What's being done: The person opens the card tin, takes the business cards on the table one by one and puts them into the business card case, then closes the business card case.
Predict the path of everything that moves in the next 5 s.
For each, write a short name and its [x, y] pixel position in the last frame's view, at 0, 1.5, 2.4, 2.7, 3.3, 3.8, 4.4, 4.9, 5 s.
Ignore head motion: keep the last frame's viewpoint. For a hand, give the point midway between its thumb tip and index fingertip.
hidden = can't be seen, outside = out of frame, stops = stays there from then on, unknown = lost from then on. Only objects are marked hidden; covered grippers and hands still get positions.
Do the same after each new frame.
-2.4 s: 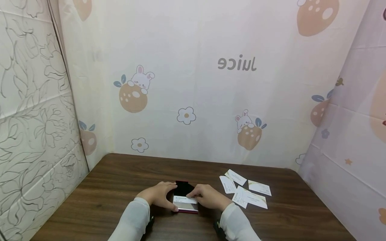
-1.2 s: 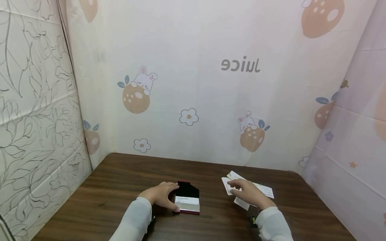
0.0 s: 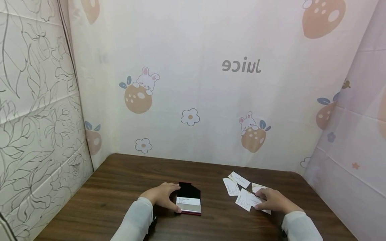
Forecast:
white business card: [255, 201] [260, 202] [247, 194] [238, 193] [208, 191] [189, 195] [188, 198] [188, 200] [187, 201]
right hand: [262, 203] [266, 199] [256, 190] [246, 189] [215, 186] [197, 189] [196, 195] [197, 200] [197, 201]

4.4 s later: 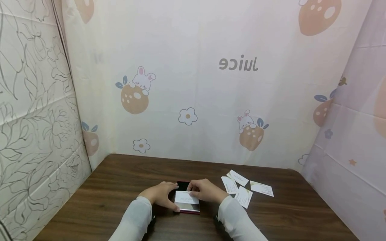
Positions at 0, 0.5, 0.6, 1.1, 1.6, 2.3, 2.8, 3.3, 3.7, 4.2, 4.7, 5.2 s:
right hand: [195, 195] [196, 199] [196, 200] [196, 199] [211, 193] [244, 192] [247, 196] [248, 197] [249, 196] [248, 193] [251, 184] [250, 188]

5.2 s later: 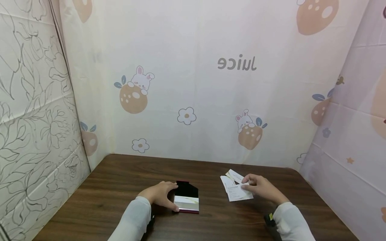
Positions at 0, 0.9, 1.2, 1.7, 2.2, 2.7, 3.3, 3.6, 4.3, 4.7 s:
white business card: [239, 193] [206, 188] [194, 189] [186, 194] [186, 196] [186, 199] stops
right hand: [249, 187] [216, 184] [203, 185] [195, 189] [196, 193] [195, 200] [196, 201] [198, 196] [230, 181] [243, 176]

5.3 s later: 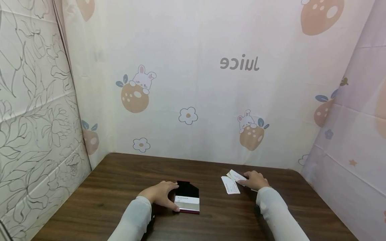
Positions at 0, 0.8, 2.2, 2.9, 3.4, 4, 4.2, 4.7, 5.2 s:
white business card: [237, 177] [237, 176] [226, 174] [200, 178] [188, 188] [187, 195] [187, 196] [187, 198] [187, 200]
right hand: [248, 180] [248, 180] [239, 173] [212, 175] [199, 185] [198, 190] [197, 191] [197, 197] [197, 200]

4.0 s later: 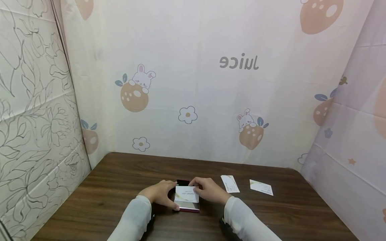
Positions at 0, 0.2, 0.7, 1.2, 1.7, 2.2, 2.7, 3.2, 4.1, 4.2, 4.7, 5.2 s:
right hand: [197, 189] [197, 190] [196, 196] [196, 199] [197, 198] [214, 188] [245, 180] [263, 184] [267, 194] [268, 195] [264, 189] [264, 185]

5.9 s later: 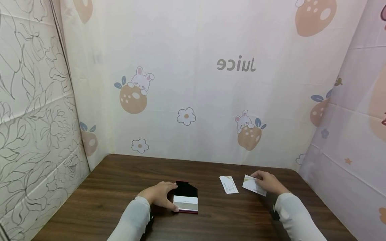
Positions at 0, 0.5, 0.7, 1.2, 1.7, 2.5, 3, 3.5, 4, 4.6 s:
white business card: [255, 185] [239, 182] [230, 181] [208, 185] [191, 189] [185, 194] [186, 196] [185, 199] stops
right hand: [261, 180] [244, 178] [236, 177] [213, 180] [196, 185] [191, 189] [192, 195] [192, 198] [193, 198] [208, 189]

